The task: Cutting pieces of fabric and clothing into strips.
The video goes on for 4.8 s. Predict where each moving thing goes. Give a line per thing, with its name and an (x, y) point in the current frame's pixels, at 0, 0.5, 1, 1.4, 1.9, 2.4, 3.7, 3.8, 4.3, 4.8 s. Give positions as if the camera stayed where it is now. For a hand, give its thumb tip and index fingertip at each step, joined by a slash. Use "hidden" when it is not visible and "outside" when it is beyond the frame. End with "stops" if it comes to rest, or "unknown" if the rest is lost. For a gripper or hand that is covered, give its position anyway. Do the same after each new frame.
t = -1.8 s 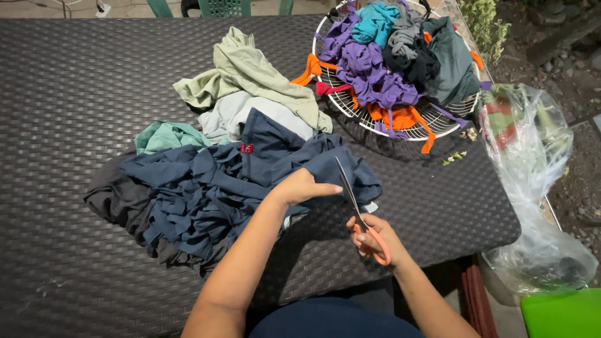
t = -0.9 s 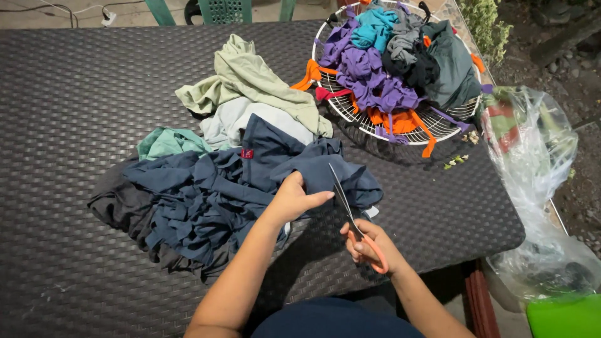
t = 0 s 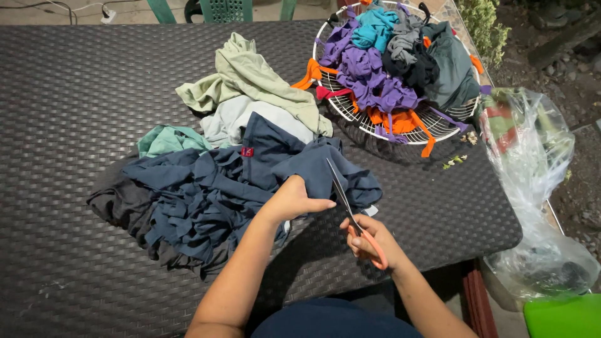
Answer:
orange-handled scissors: (352, 220) (350, 221) (349, 223) (346, 212) stops
left hand: (329, 208)/(327, 177) (332, 203)/(328, 176) (317, 182)/(314, 158) (321, 188)/(319, 157) (322, 190)/(317, 149) (323, 198)/(321, 153) (331, 185)/(323, 149) (332, 188)/(325, 150) (326, 175)/(328, 155) (325, 174)/(324, 151)
right hand: (352, 241)/(344, 229) (348, 242)/(343, 230) (346, 243)/(341, 232) (348, 233)/(336, 222) (350, 227)/(338, 218) (348, 229)/(340, 217) (345, 230)/(335, 221) stops

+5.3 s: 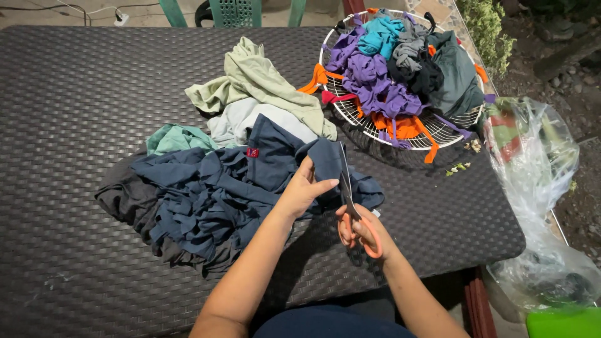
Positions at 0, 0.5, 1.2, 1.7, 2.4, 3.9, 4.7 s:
right hand: (357, 226)/(339, 215) (354, 222)/(337, 215) (363, 235)/(344, 226) (358, 233)/(342, 219) stops

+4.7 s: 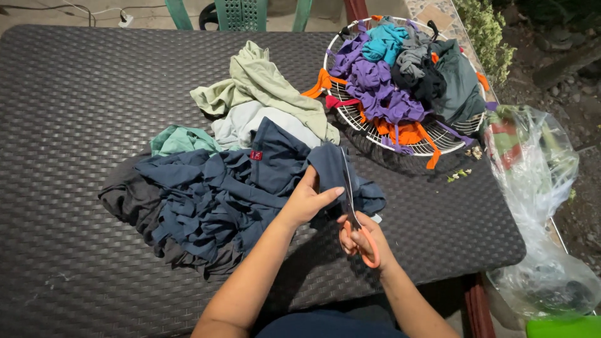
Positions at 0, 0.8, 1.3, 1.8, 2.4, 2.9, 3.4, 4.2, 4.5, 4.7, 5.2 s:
navy blue garment: (326, 169) (325, 167) (324, 169) (325, 172) (326, 173) (324, 168) (327, 173) (330, 183) (331, 171) stops
left hand: (339, 191)/(333, 156) (333, 178)/(333, 161) (336, 185)/(333, 160) (339, 194)/(337, 164) (339, 209)/(342, 173) (333, 175)/(338, 164) (339, 192)/(336, 158) (333, 170)/(335, 161) (331, 179)/(335, 157) (333, 181)/(336, 155) (339, 192)/(338, 163)

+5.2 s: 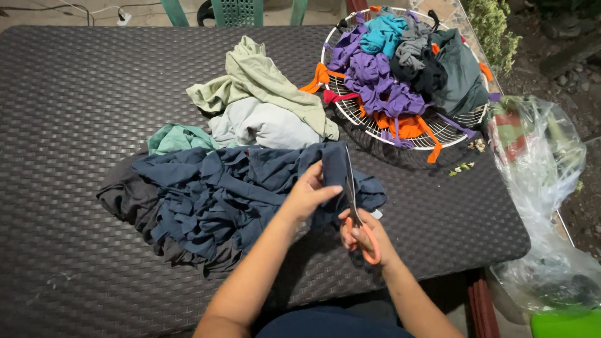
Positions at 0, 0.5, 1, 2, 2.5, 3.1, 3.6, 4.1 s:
left hand: (338, 189)/(337, 160) (334, 178)/(339, 166) (337, 185)/(338, 158) (342, 198)/(339, 167) (334, 171)/(339, 159) (336, 190)/(334, 152) (334, 200)/(338, 163) (338, 201)/(341, 164)

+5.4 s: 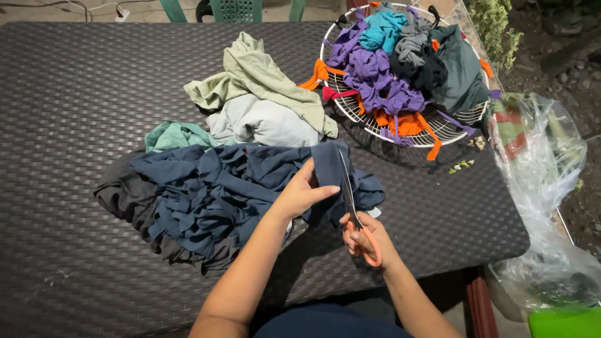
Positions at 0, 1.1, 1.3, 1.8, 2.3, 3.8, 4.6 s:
left hand: (335, 190)/(335, 156) (322, 153)/(328, 161) (320, 160)/(327, 156) (323, 177)/(320, 150) (326, 182)/(321, 150) (334, 189)/(334, 156) (327, 166)/(331, 157)

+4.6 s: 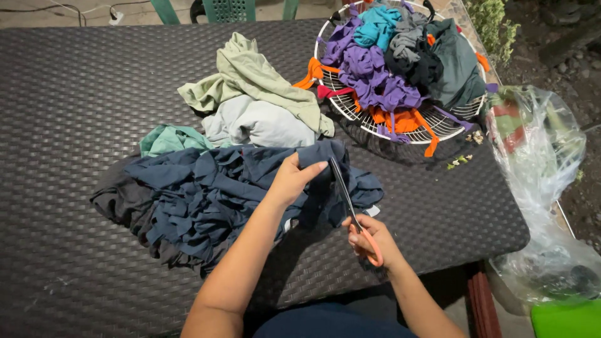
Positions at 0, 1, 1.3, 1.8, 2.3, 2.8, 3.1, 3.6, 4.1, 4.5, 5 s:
orange-handled scissors: (354, 218) (375, 176) (366, 169) (420, 133) (413, 122) (362, 198) (356, 194) stops
navy blue garment: (324, 177) (327, 184) (333, 174) (333, 166) (336, 170) (327, 159) (320, 152) (321, 155) (321, 157) (330, 150) (327, 158)
left hand: (323, 166)/(328, 156) (288, 158)/(331, 169) (341, 188)/(352, 170) (298, 152)/(312, 142) (327, 150)/(338, 144) (325, 147)/(332, 121) (322, 140)/(327, 112) (324, 145)/(328, 111) (320, 153)/(327, 117) (336, 161)/(345, 121) (328, 151)/(339, 132)
right hand: (350, 237)/(345, 227) (356, 194)/(362, 176) (368, 170)/(357, 171) (379, 152)/(403, 131) (383, 145)/(404, 124) (365, 225)/(351, 202) (357, 219)/(344, 198) (359, 218)/(344, 199) (354, 216)/(341, 197) (359, 212)/(346, 193) (356, 216)/(342, 197)

